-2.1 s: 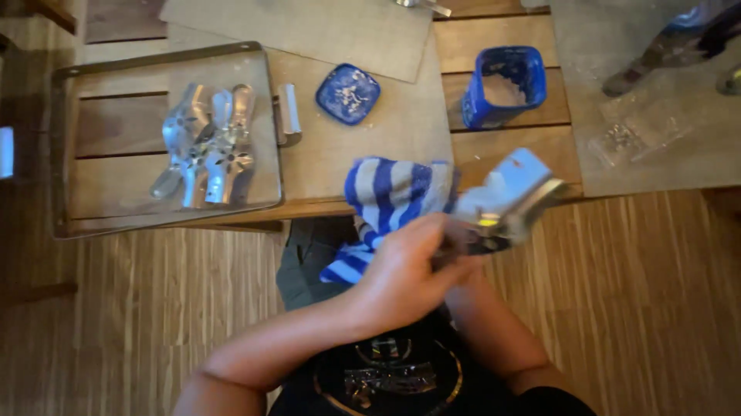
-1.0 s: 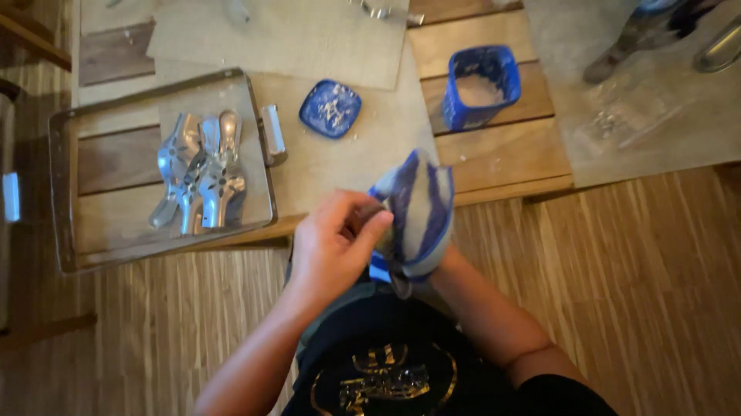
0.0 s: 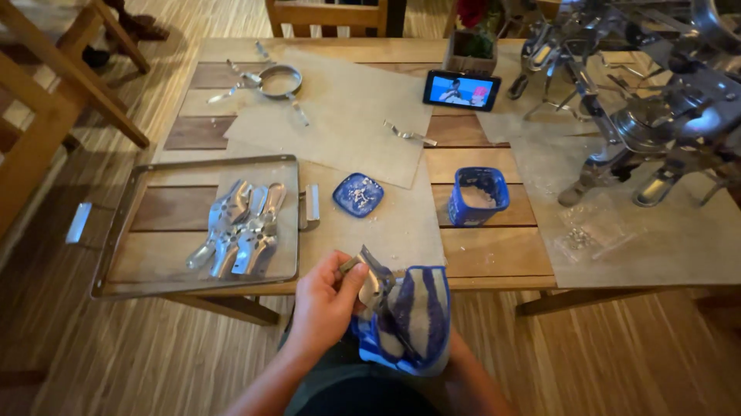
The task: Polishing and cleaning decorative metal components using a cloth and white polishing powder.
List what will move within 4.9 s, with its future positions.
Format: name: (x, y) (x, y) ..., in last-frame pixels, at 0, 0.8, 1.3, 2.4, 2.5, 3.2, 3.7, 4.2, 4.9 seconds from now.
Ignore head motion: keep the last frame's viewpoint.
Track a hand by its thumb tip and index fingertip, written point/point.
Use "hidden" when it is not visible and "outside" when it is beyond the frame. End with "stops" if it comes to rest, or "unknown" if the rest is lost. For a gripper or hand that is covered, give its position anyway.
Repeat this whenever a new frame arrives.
shiny metal leg with flower cutout: (375, 296) (373, 302) (372, 289) (507, 267) (516, 268) (473, 280) (456, 266) (457, 275) (425, 262)
blue and grey striped cloth: (415, 318) (409, 320) (415, 322) (524, 305) (531, 306) (474, 327) (463, 294) (492, 231) (454, 232)
left hand: (362, 267)/(362, 274) (367, 306)/(355, 305) (356, 274)/(358, 277) (520, 255)/(502, 253) (528, 261)/(508, 261) (483, 271)/(476, 278) (443, 281)/(444, 272) (443, 309)/(437, 301) (414, 304)/(418, 295)
right hand: (372, 312)/(370, 309) (365, 324)/(366, 316) (404, 318)/(386, 305) (458, 341)/(455, 327) (464, 344)/(462, 329) (471, 320)/(465, 305) (469, 278)/(463, 273) (492, 219)/(490, 226) (443, 227)/(451, 219)

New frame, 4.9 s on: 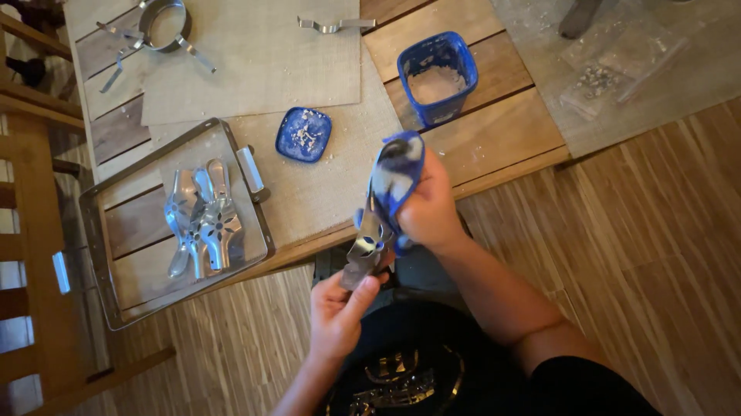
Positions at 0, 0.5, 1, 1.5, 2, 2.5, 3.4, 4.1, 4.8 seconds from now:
shiny metal leg with flower cutout: (372, 229) (350, 209) (362, 210) (365, 207) (363, 214) (363, 222) (364, 219) (334, 224) (349, 235)
blue and grey striped cloth: (396, 179) (379, 206) (379, 204) (379, 195) (372, 194) (369, 176) (376, 197) (396, 200) (369, 246)
left hand: (373, 281)/(382, 264) (354, 260)/(363, 243) (369, 260)/(375, 249) (380, 257)/(385, 247) (364, 261)/(372, 247) (365, 267)/(377, 251) (368, 262)/(375, 252) (297, 271)/(313, 257) (321, 185)/(316, 218)
right hand: (380, 176)/(387, 162) (366, 209)/(359, 195) (370, 193)/(362, 198) (373, 183)/(368, 192) (363, 186)/(361, 181) (368, 174)/(370, 148) (366, 191)/(362, 178) (389, 179)/(380, 175) (364, 245)/(351, 241)

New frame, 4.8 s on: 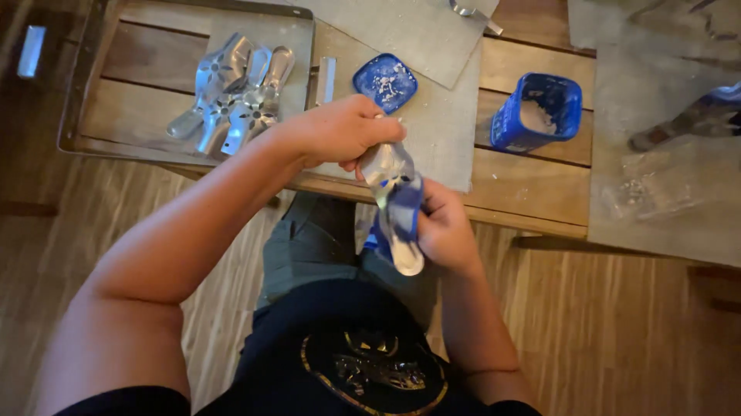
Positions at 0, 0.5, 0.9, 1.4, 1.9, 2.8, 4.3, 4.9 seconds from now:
shiny metal leg with flower cutout: (393, 194) (407, 173) (419, 168) (422, 185) (426, 190) (432, 177) (420, 165) (411, 179)
blue and grey striped cloth: (401, 214) (423, 193) (436, 184) (463, 179) (440, 174) (416, 189) (403, 190) (418, 196)
left hand: (401, 133)/(374, 161) (380, 129)/(379, 147) (417, 226)/(395, 212) (392, 234)/(393, 224) (397, 213)/(391, 240) (417, 233)/(410, 221) (398, 222)/(394, 223) (395, 216)/(392, 223)
right hand: (396, 210)/(387, 201) (423, 179)/(426, 159) (437, 174)/(436, 167) (478, 152)/(471, 144) (476, 153)/(447, 152) (434, 166)/(436, 155) (397, 187)/(408, 167) (414, 200)/(415, 167)

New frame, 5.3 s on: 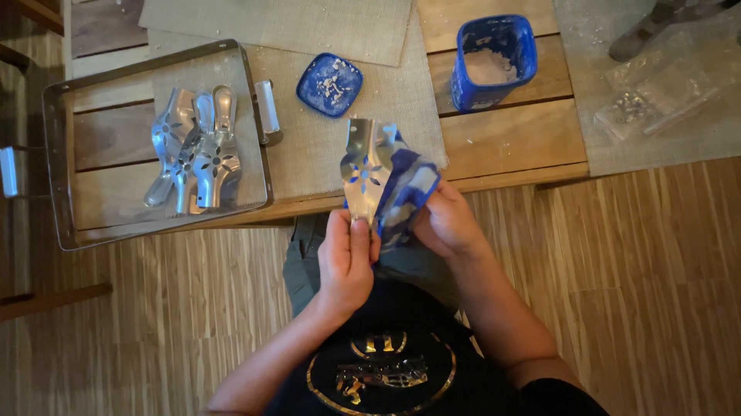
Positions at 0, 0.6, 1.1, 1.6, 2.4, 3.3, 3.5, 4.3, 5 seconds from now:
shiny metal leg with flower cutout: (365, 176) (398, 200) (384, 199) (379, 173) (352, 226) (349, 230) (330, 221) (396, 220) (390, 180)
blue and grey striped cloth: (403, 194) (398, 163) (382, 170) (371, 201) (383, 244) (403, 254) (414, 234) (424, 171) (386, 209)
left hand: (360, 220)/(366, 227) (405, 247)/(393, 246) (398, 242)/(387, 241) (376, 236)/(368, 233) (337, 229)/(328, 232) (316, 218)/(326, 227) (292, 213)/(305, 219) (384, 241)/(385, 257) (386, 243)/(382, 250)
right hand: (415, 185)/(399, 172) (420, 145)/(411, 139) (400, 147)/(389, 153) (381, 194)/(375, 183) (380, 249)/(364, 226) (399, 256)/(393, 260) (427, 228)/(413, 231) (454, 152)/(444, 143) (388, 198)/(382, 191)

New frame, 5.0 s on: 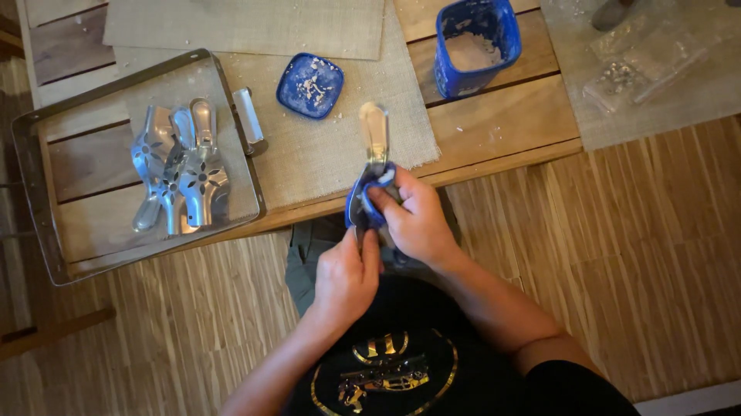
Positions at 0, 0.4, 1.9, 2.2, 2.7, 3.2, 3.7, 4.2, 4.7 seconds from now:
shiny metal leg with flower cutout: (373, 173) (369, 191) (290, 236) (291, 227) (337, 246) (342, 261) (322, 263) (189, 159) (210, 157)
blue and grey striped cloth: (370, 202) (386, 222) (351, 264) (355, 261) (360, 201) (365, 222) (396, 214) (427, 202) (433, 200)
left hand: (373, 237)/(370, 244) (358, 237)/(339, 200) (240, 218)/(296, 178) (297, 219)/(297, 195) (343, 250)/(347, 243) (350, 260)/(349, 253) (337, 269)/(335, 266) (197, 170)/(199, 146) (214, 151)/(224, 141)
right hand: (372, 191)/(366, 184) (382, 211)/(373, 210) (340, 243)/(329, 235) (348, 246)/(343, 241) (375, 216)/(363, 215) (367, 210)/(360, 194) (416, 172)/(411, 183) (473, 129)/(445, 149) (476, 129)/(447, 145)

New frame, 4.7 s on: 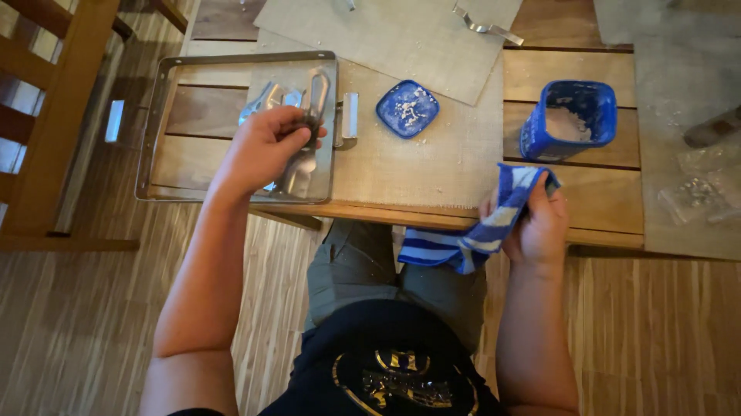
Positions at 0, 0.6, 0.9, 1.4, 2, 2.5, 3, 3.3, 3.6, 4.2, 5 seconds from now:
shiny metal leg with flower cutout: (308, 136) (412, 152) (433, 165) (413, 175) stops
blue and grey striped cloth: (489, 229) (488, 224) (488, 224) (482, 222) (448, 234) (450, 216) (435, 223) (487, 238) (456, 225) (446, 237) (431, 248)
pinch of white polishing powder: hidden hidden hidden hidden hidden (434, 145) (439, 189) (374, 209) (391, 217) (451, 210) (431, 219)
left hand: (308, 134)/(318, 128) (386, 168)/(410, 149) (409, 184)/(418, 155) (410, 115)/(412, 98) (402, 102)/(409, 102) (423, 148)/(427, 139) (430, 195)/(435, 185) (370, 208)/(377, 202) (382, 214)/(389, 208) (445, 211)/(447, 193) (412, 223)/(409, 231)
right hand: (548, 175)/(516, 182) (544, 169)/(510, 184) (542, 175)/(512, 184) (542, 172)/(509, 173) (488, 200)/(450, 201) (511, 188)/(455, 180) (491, 196)/(441, 182) (505, 196)/(458, 173) (497, 176)/(444, 158) (479, 182)/(425, 159) (449, 233)/(435, 202)

